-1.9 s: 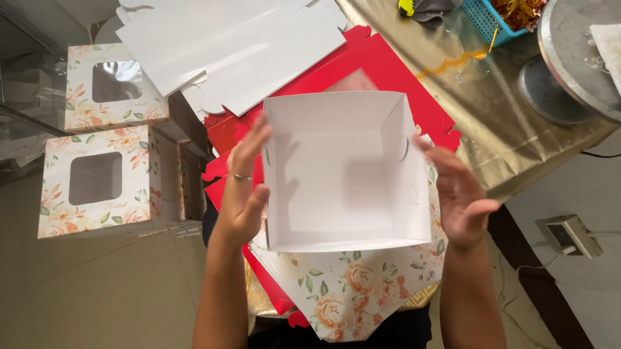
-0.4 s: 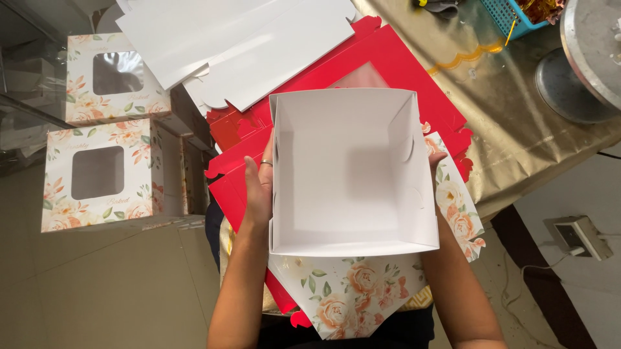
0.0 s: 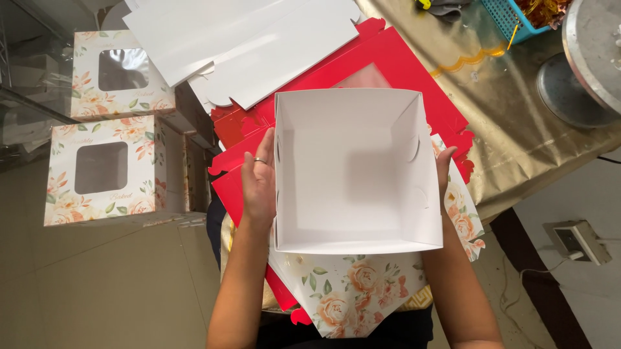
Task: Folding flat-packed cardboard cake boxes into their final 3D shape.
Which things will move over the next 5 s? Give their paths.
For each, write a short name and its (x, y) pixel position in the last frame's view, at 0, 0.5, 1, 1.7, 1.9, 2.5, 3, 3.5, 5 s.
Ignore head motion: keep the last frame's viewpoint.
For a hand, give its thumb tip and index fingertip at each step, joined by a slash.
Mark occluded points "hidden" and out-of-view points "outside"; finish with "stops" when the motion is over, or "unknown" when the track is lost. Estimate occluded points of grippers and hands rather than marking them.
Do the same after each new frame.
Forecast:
white open cake box base: (353, 172) (354, 171) (358, 175) (360, 177) (361, 176) (359, 186) (354, 191) (242, 163) (12, 218)
left hand: (246, 153)/(275, 129) (264, 127)/(255, 102) (281, 104)/(295, 75) (275, 104)/(296, 84) (285, 98)/(295, 72) (223, 199)/(217, 164) (263, 214)/(276, 203) (182, 248)/(168, 256) (28, 303)/(23, 296)
right hand: (464, 142)/(419, 112) (473, 145)/(427, 115) (407, 101)/(422, 68) (418, 109)/(410, 98) (417, 109)/(410, 95) (455, 186)/(456, 163) (412, 197)/(416, 175) (391, 202)/(399, 175) (388, 193)/(399, 166)

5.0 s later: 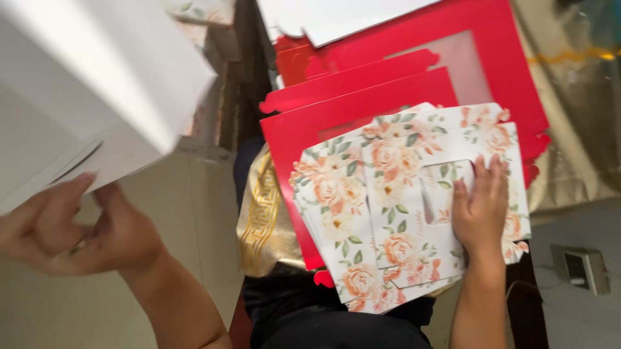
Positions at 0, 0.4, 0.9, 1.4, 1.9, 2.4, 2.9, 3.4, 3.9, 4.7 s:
white open cake box base: (92, 92) outside outside stops
flat floral box lid with window: (448, 192) (448, 192) (448, 192) (443, 167) (441, 145) (446, 150) (443, 154) (575, 135) (411, 154) (413, 146)
stack of flat floral box lids: (354, 223) (354, 223) (354, 223) (359, 196) (363, 169) (370, 244) stops
left hand: (85, 196)/(86, 186) (310, 60)/(306, 58) (320, 67)/(308, 23) (359, 194)/(349, 153) (361, 151)/(358, 113) (361, 147)/(364, 111) (380, 181)/(368, 128) (379, 168)/(366, 123) (332, 156)/(329, 119) (363, 166)/(364, 129)
right hand: (460, 182)/(480, 158) (462, 175)/(484, 151) (456, 172)/(477, 149) (455, 158)/(478, 134) (447, 138)/(478, 115) (466, 171)/(491, 142) (407, 241)/(426, 191) outside (501, 194)/(507, 180) (476, 198)/(505, 175)

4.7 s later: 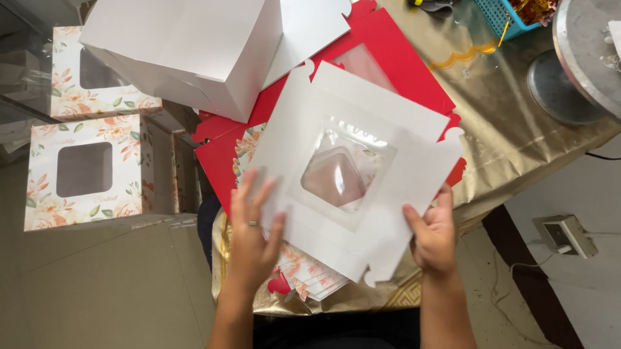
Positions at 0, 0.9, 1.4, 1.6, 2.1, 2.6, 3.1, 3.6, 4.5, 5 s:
flat floral box lid with window: (340, 173) (371, 198) (362, 196) (356, 184) (355, 182) (356, 181) (360, 175) (354, 199) (355, 199) (357, 189)
left hand: (282, 213)/(271, 180) (267, 193)/(277, 172) (289, 190)/(295, 179) (293, 179)/(299, 174) (293, 177)/(296, 170) (283, 171)/(290, 158) (281, 172)/(294, 179) (254, 160)/(287, 152) (251, 159)/(293, 159) (253, 158)/(296, 159)
right hand: (407, 206)/(427, 176) (440, 211)/(460, 181) (435, 201)/(448, 170) (420, 180)/(432, 156) (419, 174)/(423, 157) (421, 174)/(424, 158) (428, 174)/(434, 157) (420, 181)/(426, 158) stops

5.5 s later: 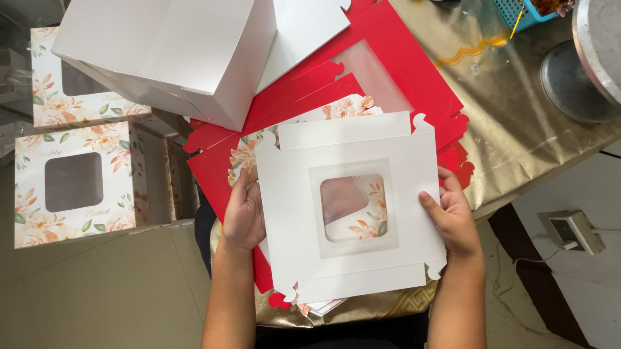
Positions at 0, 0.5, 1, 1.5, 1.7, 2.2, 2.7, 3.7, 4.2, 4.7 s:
flat floral box lid with window: (353, 207) (378, 194) (385, 197) (358, 196) (358, 194) (360, 191) (361, 191) (349, 198) (376, 210) (472, 245)
left hand: (243, 171)/(285, 164) (217, 178)/(236, 153) (259, 183)/(259, 164) (260, 180)/(264, 156) stops
right hand: (422, 192)/(427, 167) (443, 185)/(444, 164) (444, 186)/(447, 165) (426, 189)/(440, 167) (426, 188)/(441, 167) (428, 187)/(442, 167) (429, 186)/(443, 166) (407, 180)/(415, 161) (438, 209)/(446, 188) (544, 260)/(559, 243)

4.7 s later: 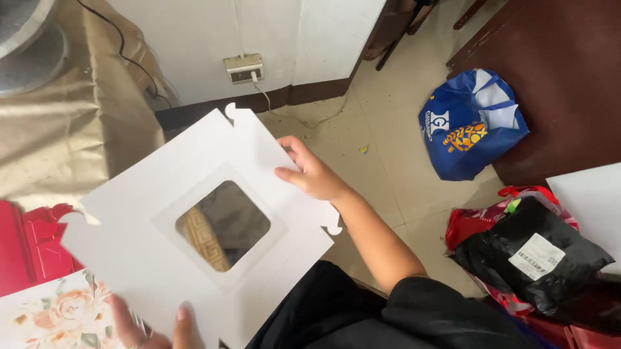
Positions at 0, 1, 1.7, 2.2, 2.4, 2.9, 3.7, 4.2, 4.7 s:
flat floral box lid with window: (222, 226) (255, 204) (258, 202) (277, 194) (284, 196) (278, 193) stops
left hand: (182, 308)/(114, 299) (210, 270)/(164, 240) (207, 271)/(161, 239) (227, 264)/(183, 232) (224, 264)/(188, 231) (225, 264)/(185, 234) (219, 260)/(178, 233) stops
right hand: (276, 172)/(273, 148) (311, 166)/(311, 142) (329, 147)/(315, 137) (370, 129)/(329, 129) (353, 134)/(318, 133) (304, 158)/(282, 157) (315, 159)/(277, 161) (315, 162)/(293, 177) (304, 158)/(282, 161)

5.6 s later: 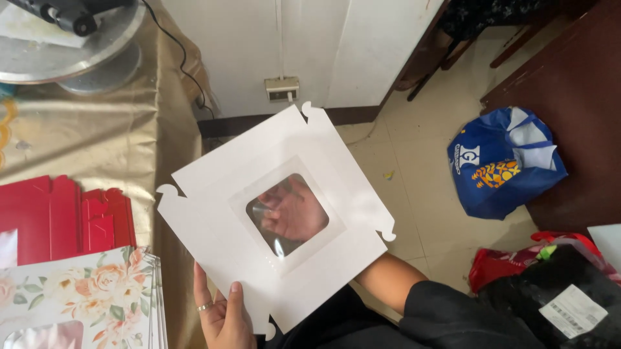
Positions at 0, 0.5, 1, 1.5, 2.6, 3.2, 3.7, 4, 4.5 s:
right hand: (292, 177)/(267, 191) (296, 175)/(275, 188) (294, 176)/(276, 186) (294, 176)/(277, 188) (293, 178)/(276, 188) (291, 179)/(274, 188) (297, 176)/(298, 194) (291, 182)/(303, 203) (302, 179)/(314, 194)

